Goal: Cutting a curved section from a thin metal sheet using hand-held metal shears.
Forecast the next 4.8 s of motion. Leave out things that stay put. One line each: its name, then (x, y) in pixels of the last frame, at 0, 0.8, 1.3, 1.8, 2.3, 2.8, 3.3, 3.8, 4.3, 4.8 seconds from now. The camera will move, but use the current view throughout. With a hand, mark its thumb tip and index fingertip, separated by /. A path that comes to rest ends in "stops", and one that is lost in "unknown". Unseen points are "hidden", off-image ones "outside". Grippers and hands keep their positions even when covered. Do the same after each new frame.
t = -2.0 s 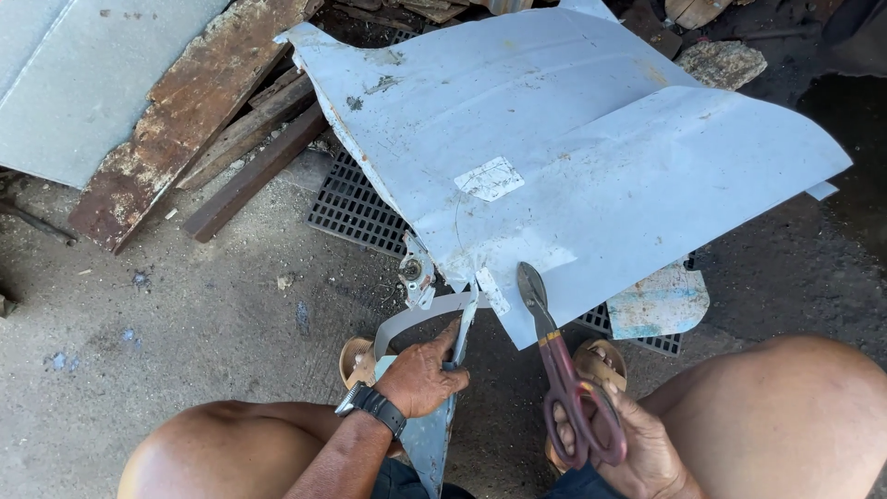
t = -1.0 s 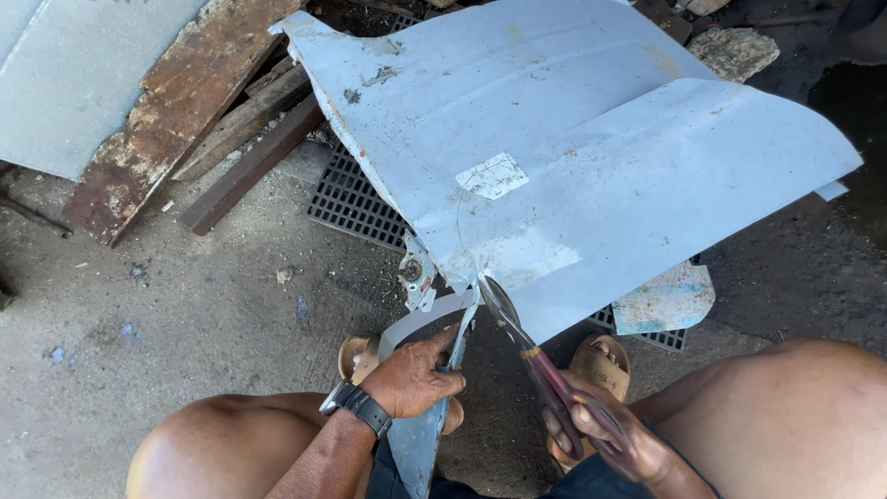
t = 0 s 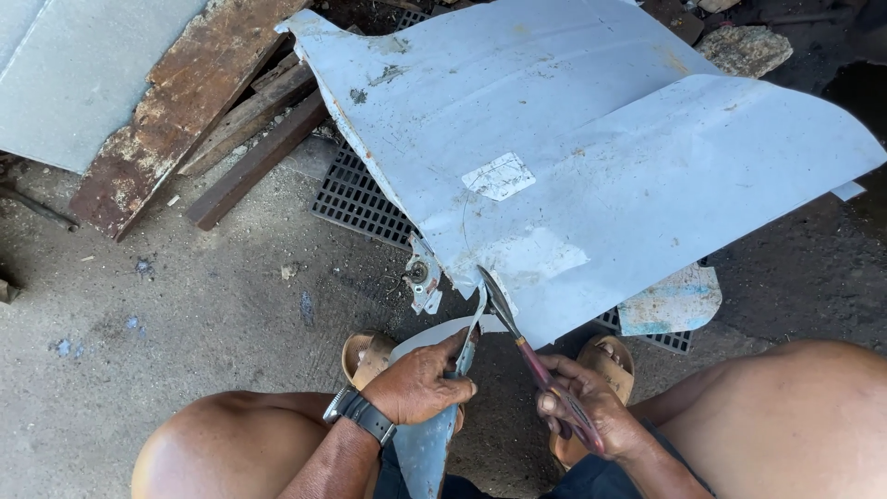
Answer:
left hand: (467, 388)/(463, 332) (505, 325)/(466, 318) (514, 313)/(506, 318) (519, 307)/(509, 323) (519, 309)/(508, 330) (504, 304)/(501, 326) (518, 309)/(511, 319) (520, 315)/(511, 335) (516, 310)/(510, 331) (507, 308)/(502, 325)
right hand: (543, 395)/(533, 366) (541, 400)/(538, 375) (543, 402)/(539, 377) (560, 433)/(549, 379) (560, 425)/(547, 381) (582, 395)/(545, 376) (556, 399)/(552, 375) (552, 395)/(548, 377) (548, 396)/(540, 370) (552, 401)/(550, 381)

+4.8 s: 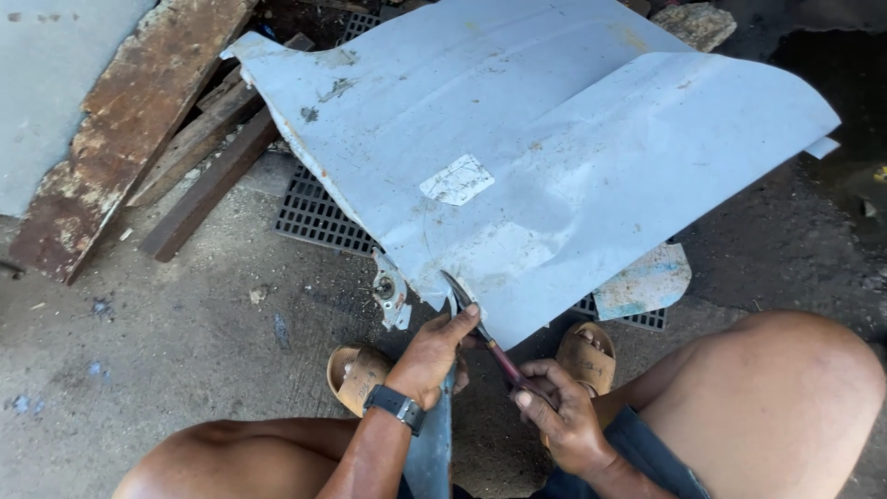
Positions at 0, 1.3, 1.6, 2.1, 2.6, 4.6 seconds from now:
metal shears with dark red handles: (502, 358) (508, 350) (507, 349) (506, 348) (505, 347) (509, 336)
left hand: (470, 309)/(470, 326) (385, 286)/(377, 279) (391, 244)/(370, 253) (396, 244)/(392, 251) (401, 246)/(395, 246) unknown
right hand: (524, 396)/(522, 376) (541, 379)/(528, 371) (541, 379)/(526, 370) (571, 374)/(529, 359) (535, 379)/(519, 356) (533, 373)/(525, 348)

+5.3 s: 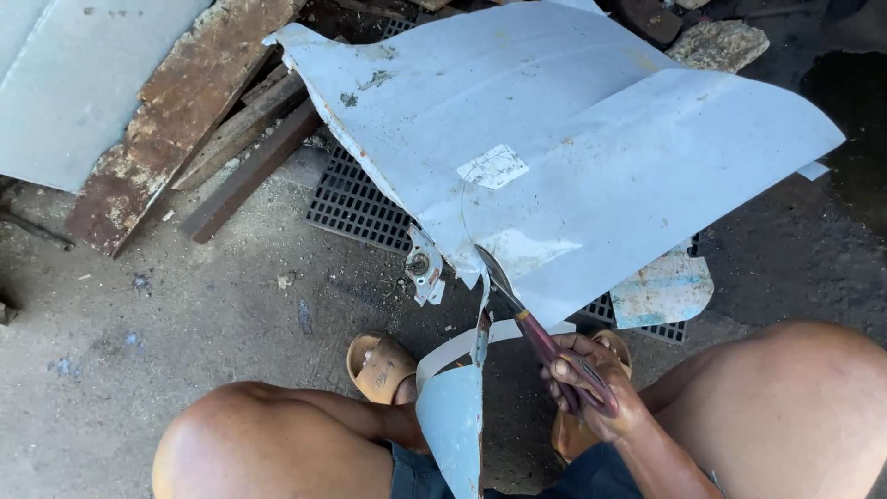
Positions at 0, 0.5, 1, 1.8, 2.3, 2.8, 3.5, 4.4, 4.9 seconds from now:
metal shears with dark red handles: (534, 330) (525, 324) (523, 322) (515, 324) (513, 332) (511, 332) (516, 330) stops
right hand: (556, 365)/(548, 345) (551, 357)/(543, 341) (546, 355)/(538, 343) (533, 360)/(529, 347) (526, 368)/(525, 354) (529, 368)/(526, 354) (533, 364)/(527, 353) (546, 362)/(533, 361) (554, 359)/(523, 341)

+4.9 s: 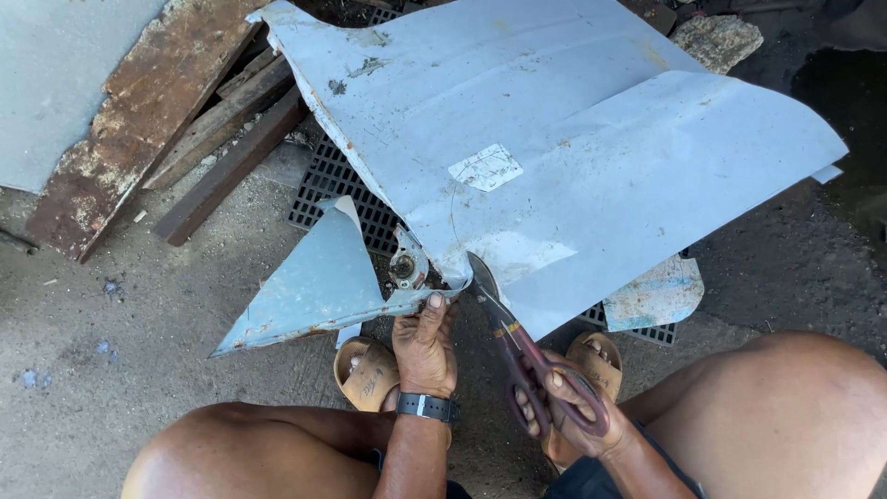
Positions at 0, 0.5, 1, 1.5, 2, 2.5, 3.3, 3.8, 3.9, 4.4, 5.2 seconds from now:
left hand: (436, 304)/(424, 286) (430, 304)/(419, 284) (431, 306)/(423, 295) (524, 335)/(506, 328) (527, 334)/(508, 333) (530, 335)/(511, 331) (430, 296)/(434, 290) (427, 286)/(411, 280) (426, 286)/(411, 280) (434, 287)/(414, 272) (426, 291)/(414, 279)
right hand: (552, 374)/(519, 353) (552, 370)/(527, 361) (529, 387)/(523, 362) (526, 391)/(527, 371) (537, 380)/(521, 366) (548, 377)/(526, 372) (548, 374)/(525, 371) (561, 367)/(537, 364) (559, 367)/(533, 366) (569, 391)/(545, 361) (542, 361)/(526, 360)

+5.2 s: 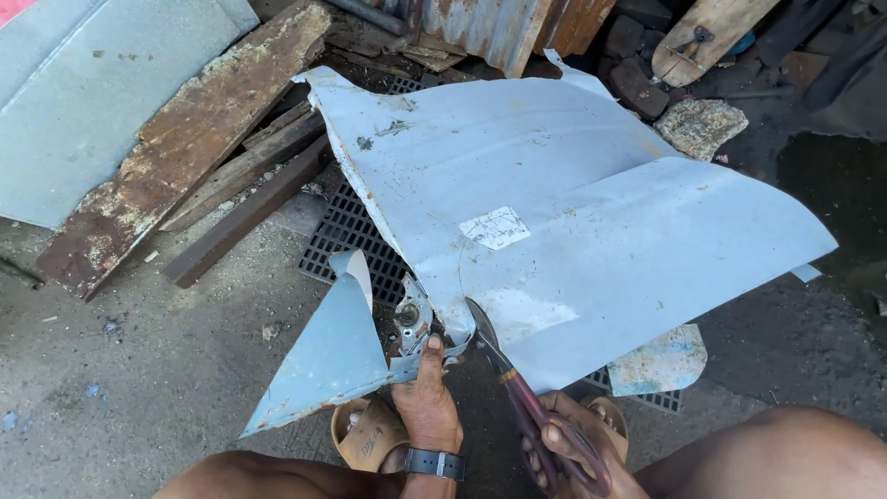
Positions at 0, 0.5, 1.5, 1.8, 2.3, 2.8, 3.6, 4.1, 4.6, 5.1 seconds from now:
metal shears with dark red handles: (514, 387) (512, 392) (496, 391) (494, 390) (497, 392) (502, 394) (516, 395) (524, 397) (525, 386) (522, 387)
left hand: (433, 343)/(421, 329) (430, 343)/(418, 329) (516, 388)/(501, 379) (515, 388)/(497, 381) (523, 384)/(502, 380) (432, 356)/(420, 346) (428, 340)/(431, 335) (422, 342)/(433, 336) (427, 338)/(439, 333) (426, 335)/(440, 334)
right hand: (547, 421)/(530, 417) (532, 438)/(527, 416) (516, 448)/(511, 425) (538, 434)/(503, 427) (524, 432)/(507, 430) (532, 424)/(510, 419) (549, 424)/(528, 408) (565, 444)/(543, 412) (559, 418)/(534, 405) (551, 429)/(550, 417)

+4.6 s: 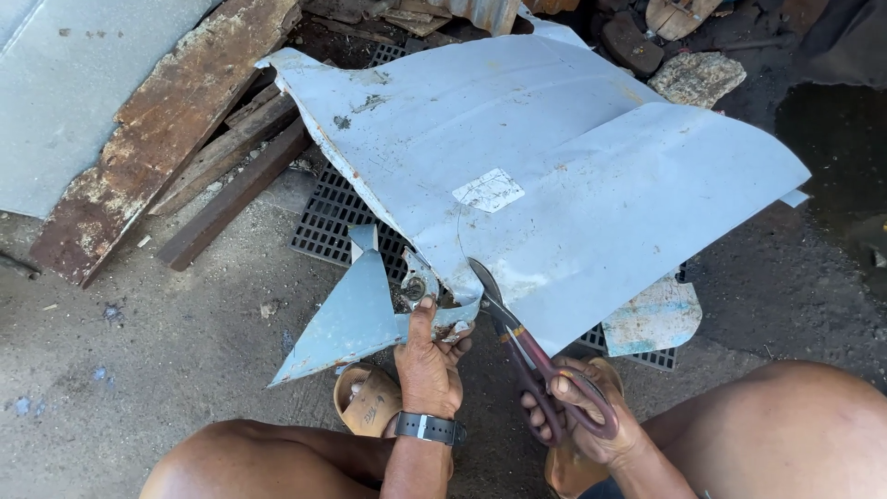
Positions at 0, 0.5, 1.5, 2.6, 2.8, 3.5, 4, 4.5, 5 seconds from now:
left hand: (424, 306)/(436, 301) (422, 302)/(437, 302) (426, 304)/(440, 301) (421, 301)/(435, 297) (423, 303)/(435, 296) (418, 302)/(435, 297) (432, 305)/(450, 304) stops
right hand: (558, 376)/(534, 367) (551, 388)/(550, 377) (561, 379)/(543, 366) (554, 390)/(541, 379) (560, 384)/(527, 364) (553, 379)/(521, 363) (555, 375)/(561, 374) (574, 373)/(567, 372) (534, 391)/(542, 384)

